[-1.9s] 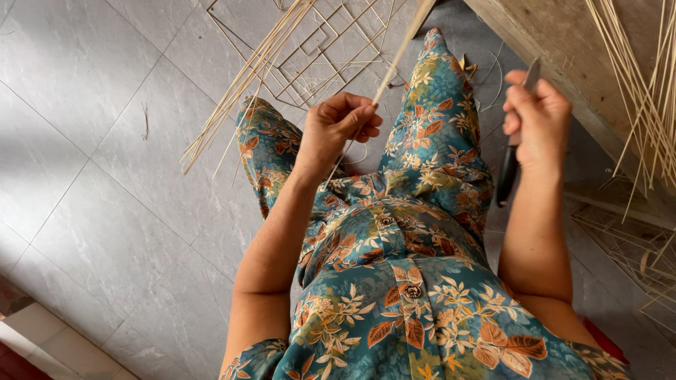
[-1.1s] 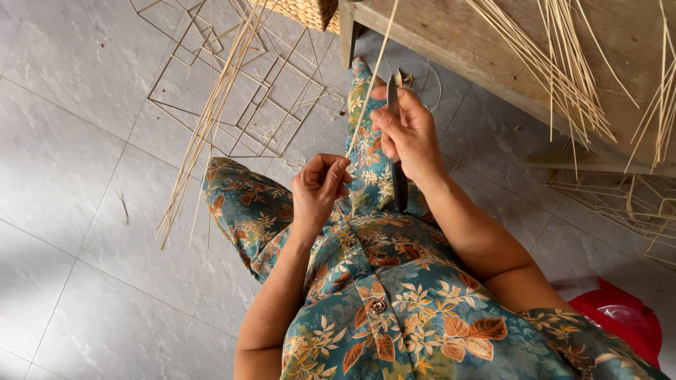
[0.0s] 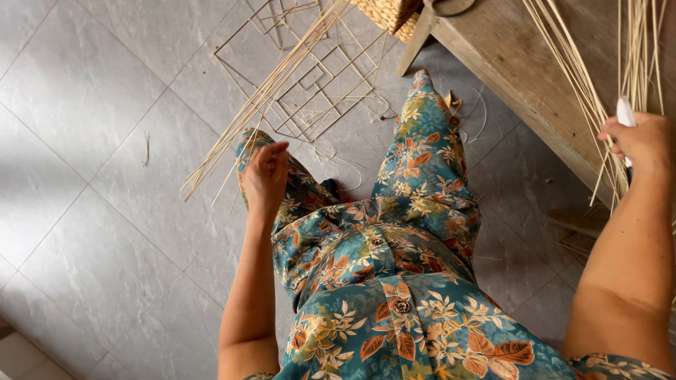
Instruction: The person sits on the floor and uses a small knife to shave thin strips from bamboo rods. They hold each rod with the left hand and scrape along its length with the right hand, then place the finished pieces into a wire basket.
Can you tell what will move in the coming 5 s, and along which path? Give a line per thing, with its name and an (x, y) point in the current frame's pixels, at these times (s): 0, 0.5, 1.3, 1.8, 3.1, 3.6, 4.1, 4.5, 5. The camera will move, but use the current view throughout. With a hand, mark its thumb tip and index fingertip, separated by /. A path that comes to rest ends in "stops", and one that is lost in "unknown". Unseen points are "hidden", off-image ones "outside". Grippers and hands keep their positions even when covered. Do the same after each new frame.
small knife with black handle: (626, 142) (512, 186) (448, 203) (449, 202) (447, 200) (447, 200) (445, 201) (444, 195) (456, 136)
thin bamboo strip: hidden hidden hidden hidden (290, 75) (294, 78) (296, 80) (302, 89) (372, 142)
left hand: (284, 152)/(284, 145) (272, 87)/(269, 84) (273, 86)/(273, 86) (270, 76)/(270, 77) (278, 75)/(279, 76) (293, 76)/(295, 74) (293, 79)/(296, 75) (303, 89)/(306, 88) (323, 180)/(327, 175)
right hand: (607, 123)/(608, 122) (515, 126)/(492, 136) (430, 151)/(415, 156) (431, 150)/(417, 156) (429, 149)/(417, 154) (429, 149)/(415, 154) (428, 150)/(415, 155) (426, 152)/(413, 152) (443, 95)/(433, 69)

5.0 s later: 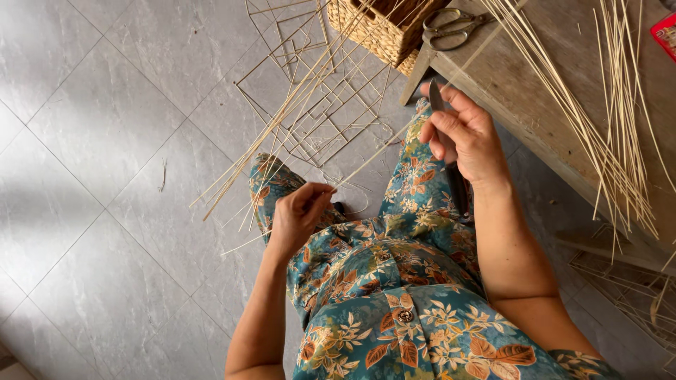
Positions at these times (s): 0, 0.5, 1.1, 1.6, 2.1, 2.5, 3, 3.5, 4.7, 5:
small knife with black handle: (449, 150) (428, 166) (421, 193) (499, 164) (415, 203) (460, 180) (412, 208) (428, 195) (489, 170) (413, 206)
thin bamboo strip: (372, 158) (373, 158) (356, 184) (322, 203) (357, 181) (344, 196) (360, 173) (352, 189) (313, 194) (364, 172)
left hand: (327, 195)/(330, 191) (344, 186)/(350, 182) (343, 199)/(349, 194) (309, 210)/(316, 205) (346, 193)/(352, 188) (329, 209)/(335, 206) (345, 190)/(351, 185) (339, 203)/(345, 201) (305, 199)/(311, 198) (349, 187)/(354, 183)
right hand: (434, 113)/(424, 90) (409, 134)/(399, 129) (402, 167)/(389, 146) (511, 109)/(506, 98) (392, 171)/(379, 157) (454, 137)/(445, 127) (394, 179)/(380, 159) (412, 157)/(402, 147) (495, 121)/(492, 104) (397, 176)/(384, 158)

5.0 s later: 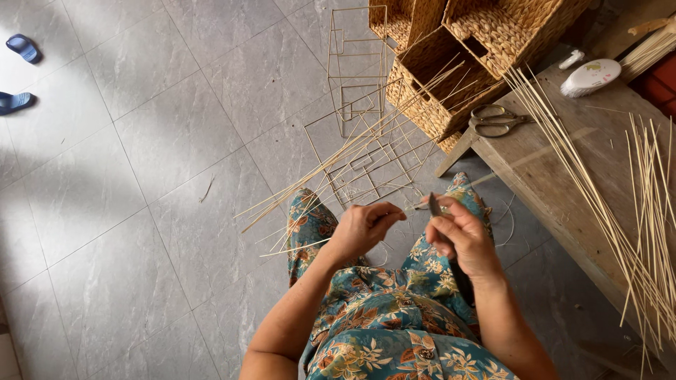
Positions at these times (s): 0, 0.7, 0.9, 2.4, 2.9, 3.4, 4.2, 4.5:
small knife with black handle: (450, 250) (491, 240) (447, 236) (487, 222) (445, 228) (450, 224) (457, 216) (463, 211)
thin bamboo strip: (412, 208) (379, 190) (413, 189) (423, 195) (432, 186) (426, 188) (431, 180) (432, 183)
left hand: (395, 217)/(400, 216) (364, 202)/(370, 201) (389, 203)/(393, 203) (380, 210)/(384, 211) (402, 198)/(407, 197) (399, 202)/(404, 204) (410, 197)/(416, 200) (410, 198)/(416, 201)
right hand: (441, 219)/(431, 201) (488, 204)/(487, 177) (434, 211)/(426, 185) (484, 187)/(477, 177) (435, 204)/(426, 183) (436, 195)/(427, 187) (459, 191)/(466, 162) (468, 187)/(474, 166)

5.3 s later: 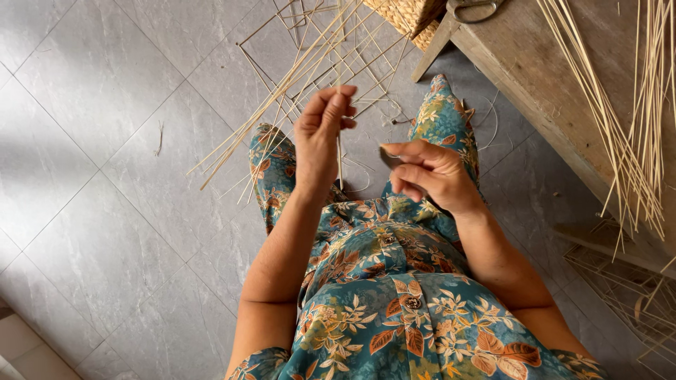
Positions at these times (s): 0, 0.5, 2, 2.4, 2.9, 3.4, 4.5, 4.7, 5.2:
small knife with black handle: (412, 182) (423, 190) (408, 156) (510, 138) (422, 164) (479, 161) (425, 174) (472, 160) (448, 167)
thin bamboo strip: (340, 63) (311, 86) (368, 144) (343, 164) (351, 146) (300, 136) (375, 158) (368, 167) (353, 152)
left hand: (339, 99)/(352, 92) (347, 98)/(350, 88) (354, 157)/(362, 155) (311, 183)/(320, 181) (326, 170)/(334, 166) (281, 167)/(290, 163) (353, 176)/(361, 173) (341, 183)/(348, 181) (337, 165)/(346, 163)
right hand: (402, 171)/(393, 150) (408, 162)/(395, 131) (392, 140)/(381, 134) (523, 90)/(511, 83) (406, 134)/(394, 128) (474, 118)/(472, 85) (404, 152)/(391, 144) (462, 123)/(452, 121) (431, 141)/(419, 113)

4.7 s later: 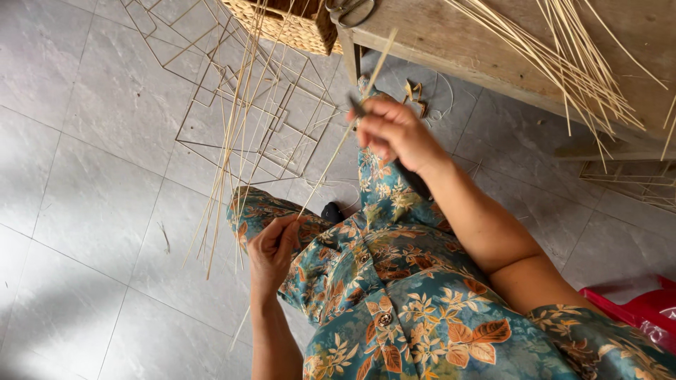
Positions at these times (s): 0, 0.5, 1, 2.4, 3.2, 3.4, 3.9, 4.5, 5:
small knife with black handle: (390, 148) (369, 166) (394, 129) (398, 129) (427, 92) (439, 104) (376, 143) (361, 166) (434, 96)
thin bamboo strip: (312, 196) (290, 191) (299, 196) (285, 192) (278, 200) (277, 195) (297, 196) (299, 187) (265, 220)
left hand: (294, 222)/(301, 217) (281, 209)/(289, 204) (283, 220)/(289, 215) (269, 222)/(276, 217) (264, 223)/(271, 218) (265, 220)/(272, 215) (283, 219)/(287, 213) (283, 213)/(288, 208) (258, 233)/(263, 228)
right hand: (363, 122)/(354, 125) (342, 153)/(321, 134) (372, 98)/(363, 95) (374, 93)/(364, 52) (434, 35)/(433, 11) (439, 52)/(432, 42) (352, 112)/(342, 114) (333, 145)/(318, 138) (431, 44)/(421, 34)

